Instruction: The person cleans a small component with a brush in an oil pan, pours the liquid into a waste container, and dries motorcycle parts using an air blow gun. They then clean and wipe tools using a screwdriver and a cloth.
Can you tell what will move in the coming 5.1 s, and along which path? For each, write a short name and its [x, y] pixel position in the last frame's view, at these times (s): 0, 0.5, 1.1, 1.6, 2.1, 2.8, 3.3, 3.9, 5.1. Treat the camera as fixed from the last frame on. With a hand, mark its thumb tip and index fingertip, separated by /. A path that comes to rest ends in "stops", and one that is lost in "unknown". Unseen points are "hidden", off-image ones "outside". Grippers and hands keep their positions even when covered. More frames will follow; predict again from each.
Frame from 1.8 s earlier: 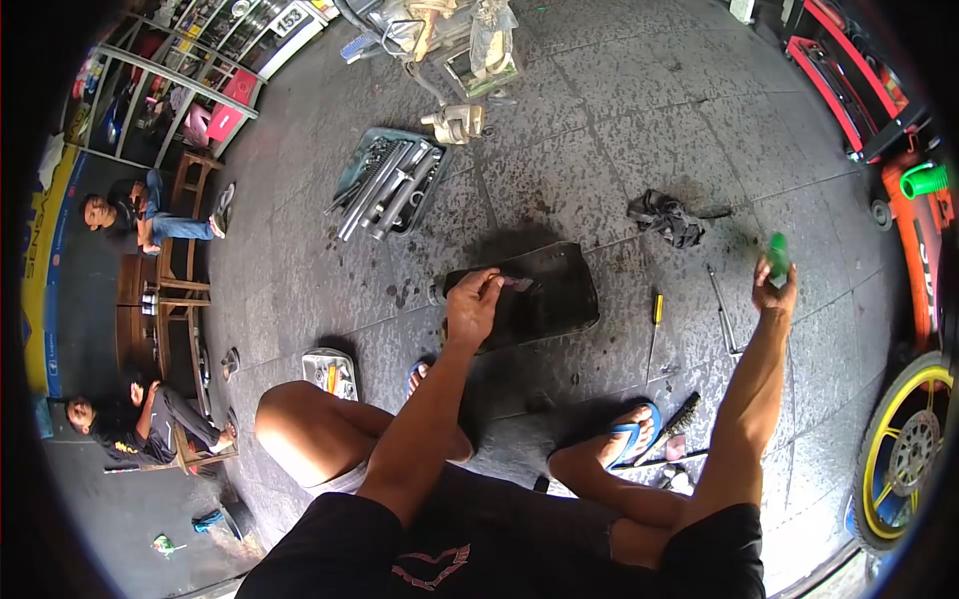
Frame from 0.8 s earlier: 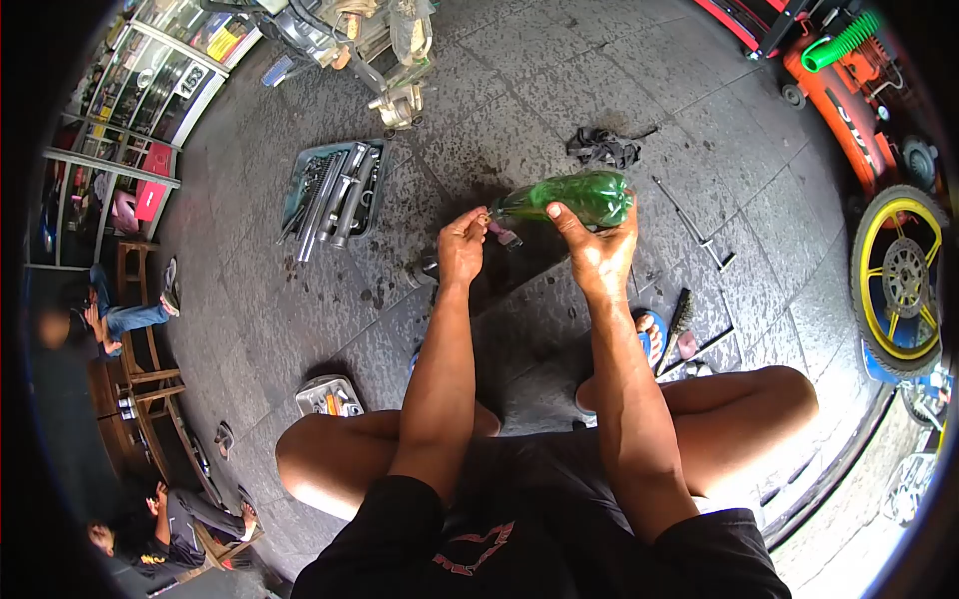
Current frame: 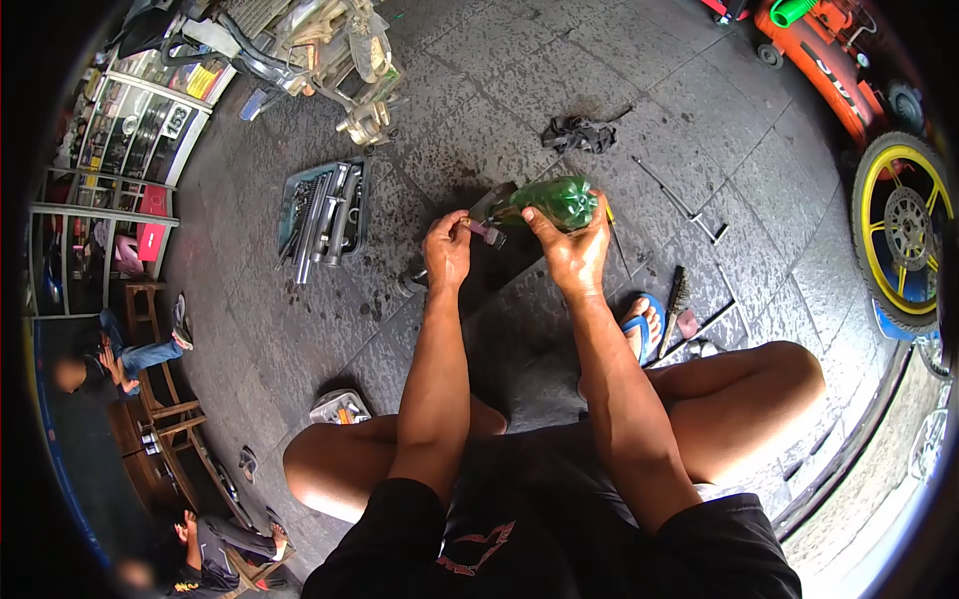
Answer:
green plastic bottle: [550, 205] [552, 212] [563, 202] [549, 193] [554, 192] [564, 203] [631, 208] [668, 204] [656, 205]
purple-handled paintbrush: [485, 232] [481, 232] [485, 236] [483, 233] [483, 234] [479, 233] [460, 233] [462, 236] hidden
black cut-open jug oil pan: [496, 252] [496, 252] [496, 252] [496, 252] [496, 252] [496, 252] [496, 252] [496, 252] [473, 260]
left hand: [464, 219]/[466, 210] [464, 219]/[463, 212] [471, 219]/[463, 223] [461, 214]/[463, 212] [463, 216]/[461, 213] [461, 215]/[456, 211] [450, 220]/[449, 218] [447, 221]/[445, 217] [395, 270]/[397, 274]
right hand: [531, 206]/[564, 190] [535, 210]/[566, 200] [544, 202]/[580, 188] [533, 198]/[565, 175] [533, 199]/[565, 179] [551, 200]/[580, 189] [659, 200]/[628, 196] [672, 201]/[657, 193] [530, 218]/[538, 212]

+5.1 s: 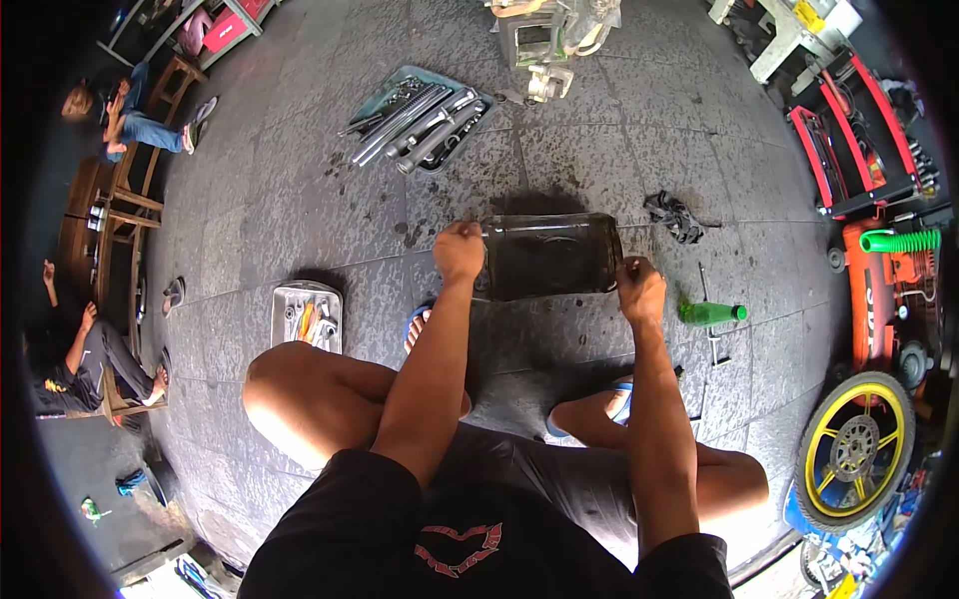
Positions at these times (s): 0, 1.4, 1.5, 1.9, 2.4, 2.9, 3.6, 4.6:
purple-handled paintbrush: hidden [621, 247] [619, 256] [620, 274] [619, 274] [630, 237] [639, 259] [624, 258]
left hand: [483, 218]/[477, 222] [476, 271]/[457, 278] [476, 271]/[457, 278] [477, 270]/[458, 278] [479, 272]/[460, 279] [479, 271]/[464, 274] [489, 261]/[465, 265] [489, 259]/[476, 262]
right hand: [625, 259]/[631, 258] [644, 247]/[641, 243] [640, 255]/[638, 252] [628, 258]/[631, 261] [630, 263]/[631, 264] [667, 245]/[664, 239] [661, 254]/[658, 251] [635, 264]/[637, 257]

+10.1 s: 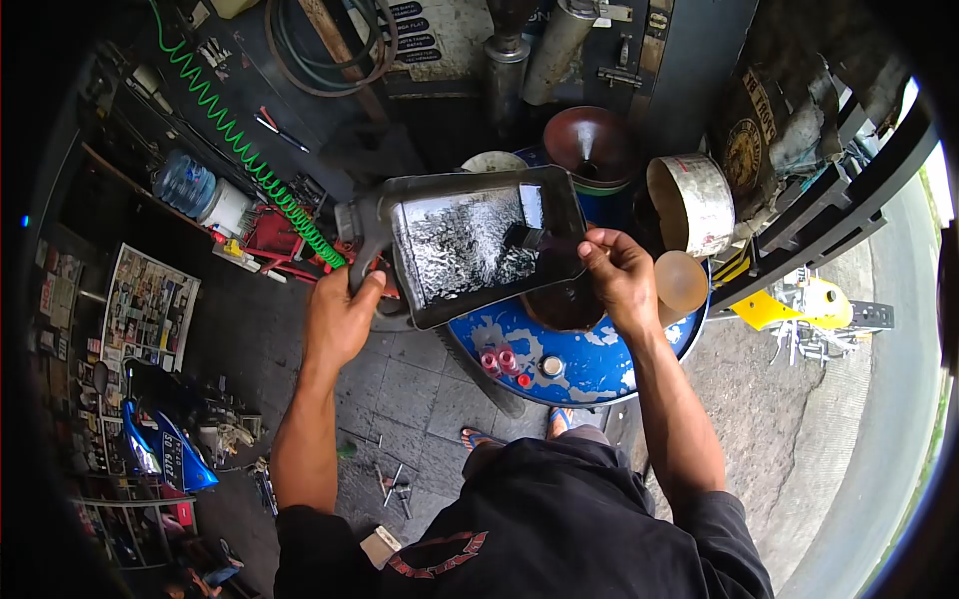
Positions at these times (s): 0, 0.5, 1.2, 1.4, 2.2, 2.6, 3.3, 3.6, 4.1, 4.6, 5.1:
purple-handled paintbrush: [551, 243] [571, 277] [517, 282] [499, 289] [487, 279] [555, 250] [507, 251] [564, 254] [586, 222] [561, 243] [602, 241]
black cut-open jug oil pan: [477, 240] [485, 243] [501, 245] [508, 243] [511, 240] [511, 244] [525, 240] [516, 243] [504, 249] [508, 250] [513, 244]
left hand: [376, 268]/[371, 287] [401, 268]/[383, 275] [420, 270]/[400, 270] [427, 269]/[405, 271] [428, 274]/[403, 278] [430, 275]/[402, 282] [444, 273]/[413, 276] [438, 278]/[409, 279] [440, 281]/[407, 283] [440, 283]/[409, 286] [447, 295]/[411, 300]
right hand: [586, 240]/[589, 233] [587, 286]/[588, 270] [539, 310]/[535, 292] [525, 320]/[521, 299] [510, 306]/[506, 280] [568, 270]/[567, 253] [529, 264]/[528, 239] [570, 259]/[573, 251] [576, 227]/[582, 218] [560, 241]/[571, 233] [579, 231]/[590, 228]

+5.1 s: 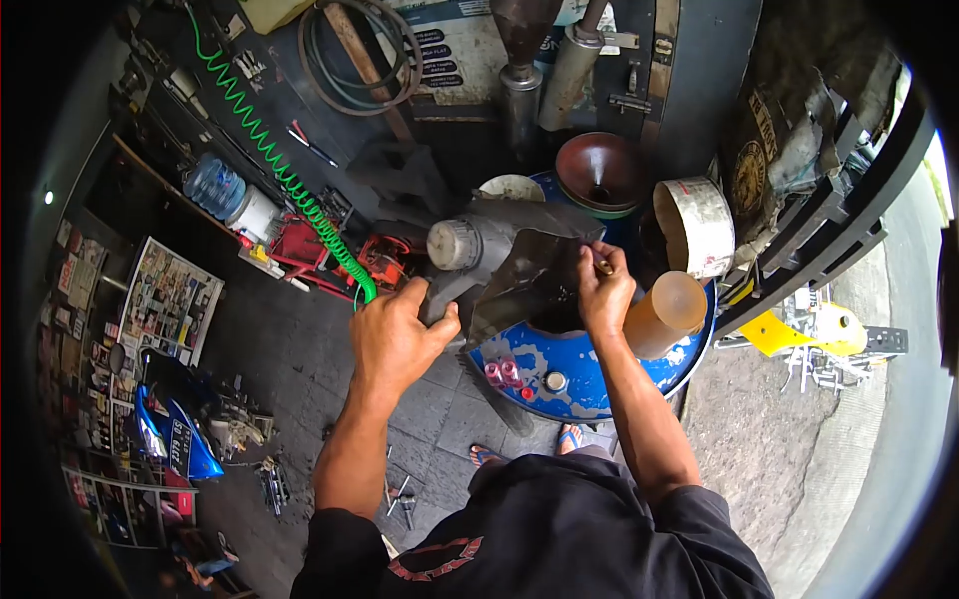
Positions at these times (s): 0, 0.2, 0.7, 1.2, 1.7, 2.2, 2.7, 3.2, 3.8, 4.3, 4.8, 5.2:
purple-handled paintbrush: [598, 258] [576, 279] [576, 276] [581, 282] [585, 287] [599, 281] [596, 272] [525, 292] [586, 285] [581, 278] [589, 290] [583, 275]
black cut-open jug oil pan: [512, 258] [514, 256] [515, 260] [517, 270] [512, 265] [499, 241] [505, 242] [513, 240] [511, 246] [513, 250] [508, 252] [471, 237]
left hand: [451, 300]/[419, 302] [454, 308]/[427, 300] [457, 320]/[435, 310] [451, 338]/[431, 322] [439, 333]/[419, 322] [422, 322]/[407, 306] [415, 319]/[408, 301] [426, 321]/[408, 305] [430, 323]/[404, 317] [427, 325]/[399, 316] [421, 330]/[397, 321] [402, 298]/[400, 287]
right hand: [580, 250]/[592, 247] [571, 266]/[582, 264] [565, 268]/[577, 265] [561, 278]/[570, 264] [577, 290]/[590, 283] [592, 273]/[601, 266] [587, 266]/[595, 254] [538, 307]/[536, 289] [580, 278]/[589, 269] [575, 273]/[583, 260] [582, 282]/[588, 272] [578, 268]/[581, 251]

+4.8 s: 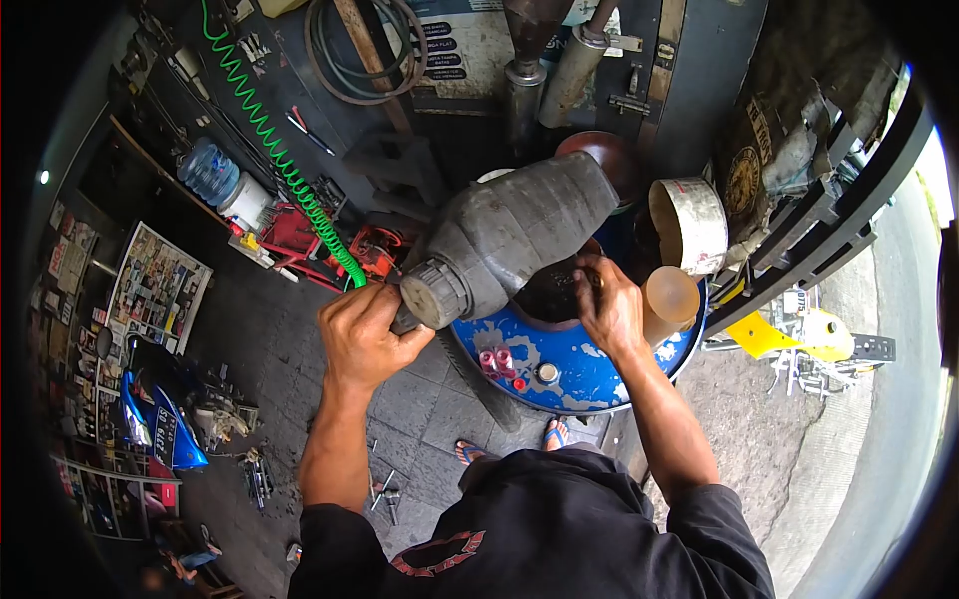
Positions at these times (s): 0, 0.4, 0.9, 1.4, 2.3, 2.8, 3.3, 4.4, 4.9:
purple-handled paintbrush: [589, 277] [585, 261] [514, 275] [295, 280] stops
black cut-open jug oil pan: [512, 235] [475, 221] [478, 224] [430, 226] [364, 212] [308, 237] [302, 252] [316, 283] [308, 306]
stained orange pot: [553, 292] [553, 292] [553, 292] [553, 292] [560, 237] [598, 139] [582, 147] [591, 149] [591, 149]
left hand: [423, 311]/[399, 300] [403, 279]/[402, 268] [394, 268]/[392, 285] [352, 281]/[359, 288] [287, 288]/[294, 287] [250, 327]/[256, 331] [246, 343]/[252, 351] [273, 360]/[277, 367] [258, 402]/[259, 398]
right hand: [580, 272]/[586, 262] [578, 256]/[582, 239] [526, 277]/[526, 253] [591, 321]/[590, 334] [626, 240]/[635, 252] [637, 120]/[655, 123] [590, 146]/[604, 152] [405, 255]/[412, 237] [336, 327]/[333, 319]

